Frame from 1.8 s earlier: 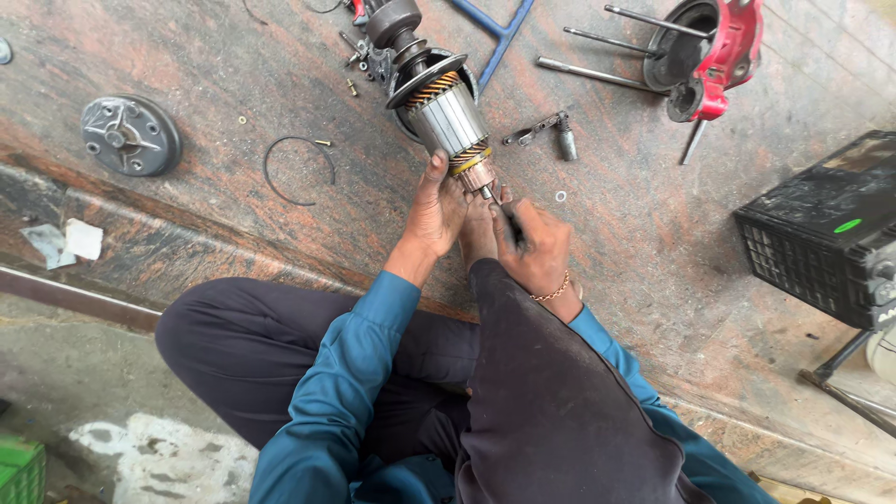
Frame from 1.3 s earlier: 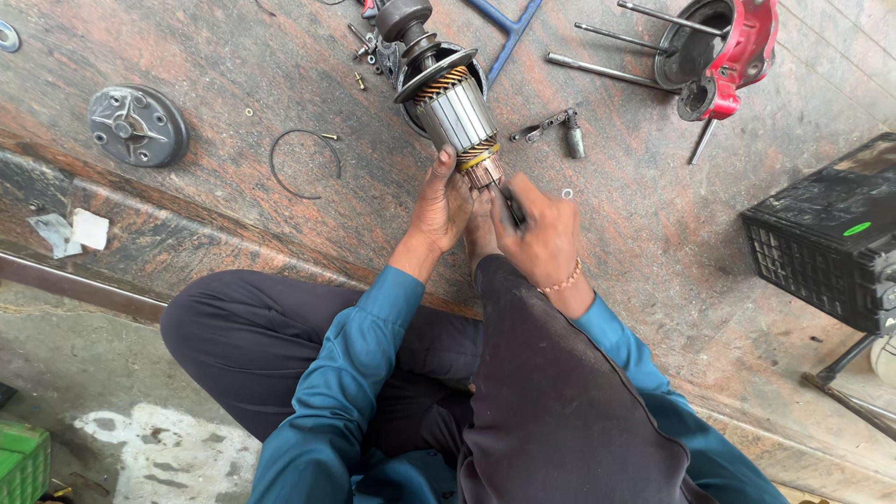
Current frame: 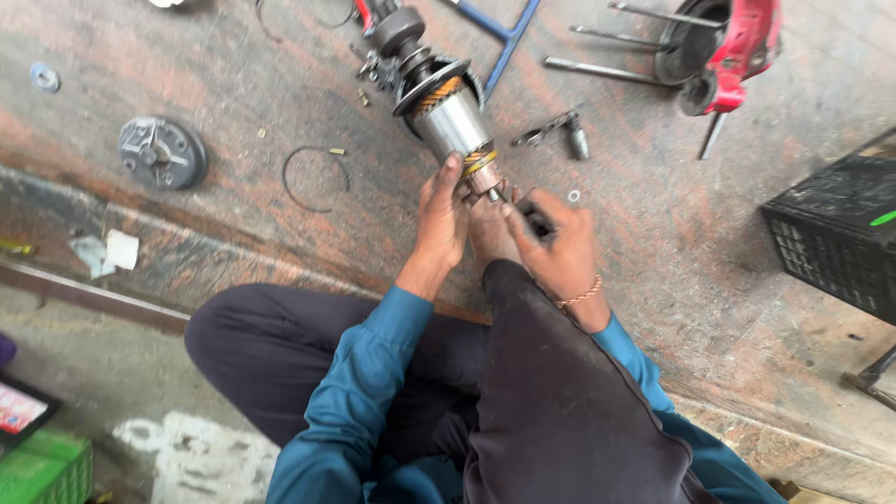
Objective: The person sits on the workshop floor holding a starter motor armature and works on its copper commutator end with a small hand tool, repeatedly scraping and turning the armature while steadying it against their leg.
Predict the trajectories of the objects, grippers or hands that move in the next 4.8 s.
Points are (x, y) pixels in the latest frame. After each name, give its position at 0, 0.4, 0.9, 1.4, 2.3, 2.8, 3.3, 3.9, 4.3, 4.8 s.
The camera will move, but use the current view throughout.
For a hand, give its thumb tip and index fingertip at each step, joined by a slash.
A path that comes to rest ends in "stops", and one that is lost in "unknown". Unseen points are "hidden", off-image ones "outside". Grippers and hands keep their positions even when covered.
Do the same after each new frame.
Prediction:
small black-handled scraping tool: (529, 216) (523, 211) (516, 211) (525, 224) (528, 221) (515, 208) (512, 200) (512, 221) (530, 217) (517, 216)

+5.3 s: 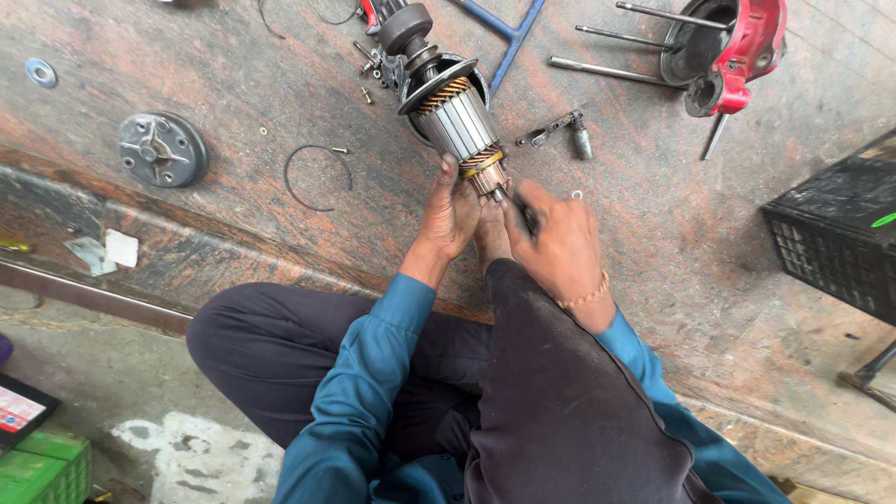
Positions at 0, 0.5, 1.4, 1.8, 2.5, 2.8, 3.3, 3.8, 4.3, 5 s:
left hand: (444, 163)/(486, 146) (444, 162)/(483, 145) (458, 159)/(473, 151) (447, 162)/(475, 155) (450, 163)/(482, 153) (450, 163)/(482, 152) (449, 162)/(483, 148) (445, 161)/(476, 148) (441, 162)/(468, 151) (436, 163)/(481, 153)
right hand: (505, 201)/(517, 200) (502, 199)/(512, 192) (506, 220)/(511, 200) (514, 211)/(530, 214) (498, 202)/(511, 203) (497, 199)/(507, 196) (497, 197)/(502, 188) (493, 204)/(500, 191) (497, 191)/(505, 185) (499, 210)/(506, 200)

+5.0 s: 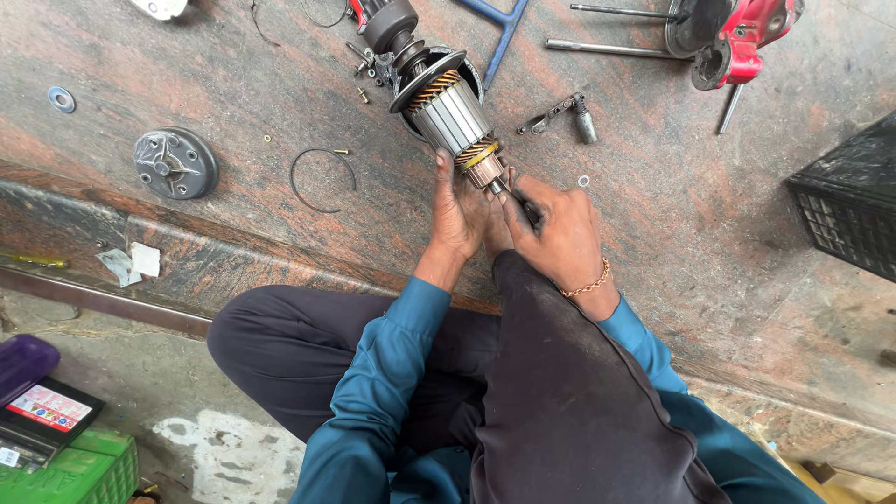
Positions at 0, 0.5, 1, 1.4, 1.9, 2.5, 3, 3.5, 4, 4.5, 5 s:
small black-handled scraping tool: (525, 206) (508, 200) (505, 190) (512, 205) (517, 189) (523, 204) (512, 192) (510, 190) (494, 213) (536, 204) (531, 207)
right hand: (502, 200)/(509, 190) (493, 196)/(503, 188) (493, 192)/(499, 181) (492, 195)/(500, 182) (500, 183)/(510, 185) (504, 197)/(515, 201) (501, 194)/(507, 178) (497, 192)/(501, 180) (486, 214)/(490, 206) (519, 200)/(529, 205) (514, 203)/(525, 206)

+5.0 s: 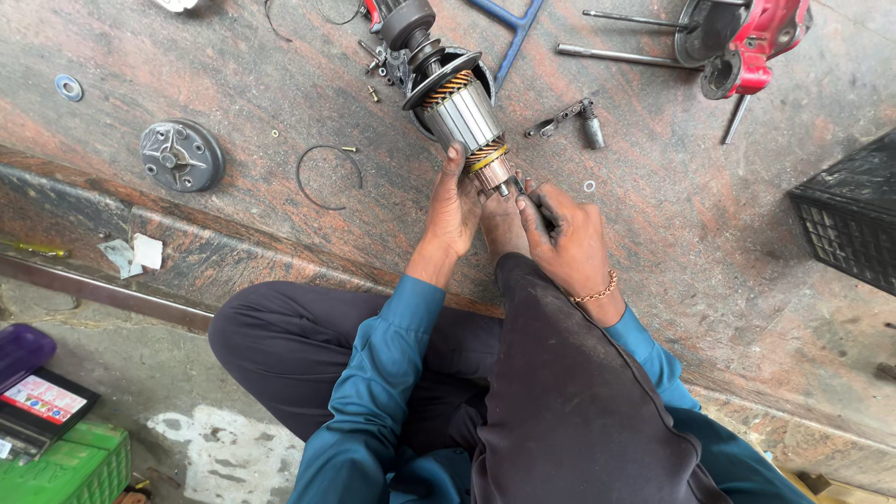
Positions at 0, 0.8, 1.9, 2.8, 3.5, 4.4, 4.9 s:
small black-handled scraping tool: (539, 209) (521, 198) (535, 209) (524, 198) (525, 201) (564, 219) (602, 153)
left hand: (451, 155)/(479, 141) (453, 156)/(481, 142) (454, 157)/(487, 145) (450, 155)/(477, 141) (448, 155)/(482, 141) (423, 234)/(413, 213) (388, 280)/(375, 255)
right hand: (522, 205)/(532, 208) (509, 197)/(518, 193) (518, 203)/(524, 195) (508, 196)/(512, 180) (508, 193)/(511, 178) (545, 215)/(541, 225) (605, 151)/(599, 156)

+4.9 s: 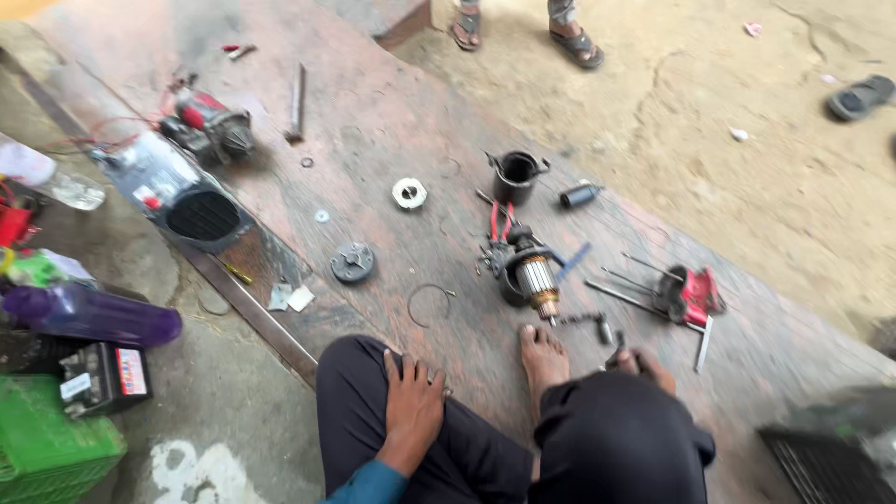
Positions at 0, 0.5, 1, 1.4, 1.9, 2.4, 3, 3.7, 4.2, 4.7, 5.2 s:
small black-handled scraping tool: (616, 353) (625, 355) (640, 359) (658, 364) (655, 363) (654, 368) hidden hidden hidden hidden hidden
left hand: (443, 392)/(439, 371) (504, 438)/(481, 411) (478, 443)/(486, 415) (503, 431)/(498, 430) (503, 437)/(496, 437) (503, 440)/(491, 438) (500, 452)/(494, 447) (495, 450)/(498, 445) (490, 449)/(495, 443) (491, 458)/(487, 453) (496, 444)/(501, 437)
right hand: (618, 350)/(614, 358) (780, 307)/(748, 280) outside (667, 373)/(651, 353) (670, 373)/(654, 353) (672, 378)/(654, 365) (689, 311)/(673, 320) (533, 342)/(529, 312) unknown

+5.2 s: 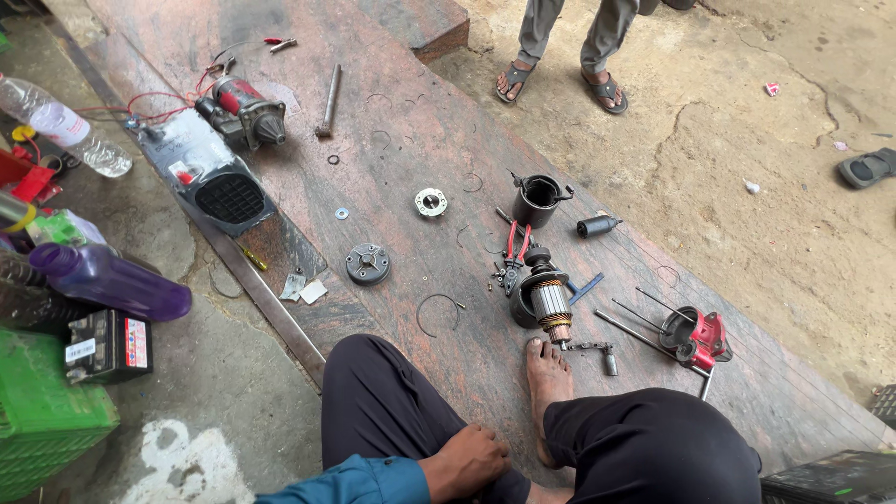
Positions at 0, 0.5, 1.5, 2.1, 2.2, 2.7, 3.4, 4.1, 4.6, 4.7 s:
left hand: (492, 477)/(497, 469) (498, 478)/(505, 470) (498, 480)/(498, 475) (492, 484)/(493, 477) (492, 477)/(491, 470) (488, 479)/(487, 472) (495, 485)/(491, 485) (516, 341)/(514, 347) (547, 335)/(505, 311) (548, 336)/(506, 312)

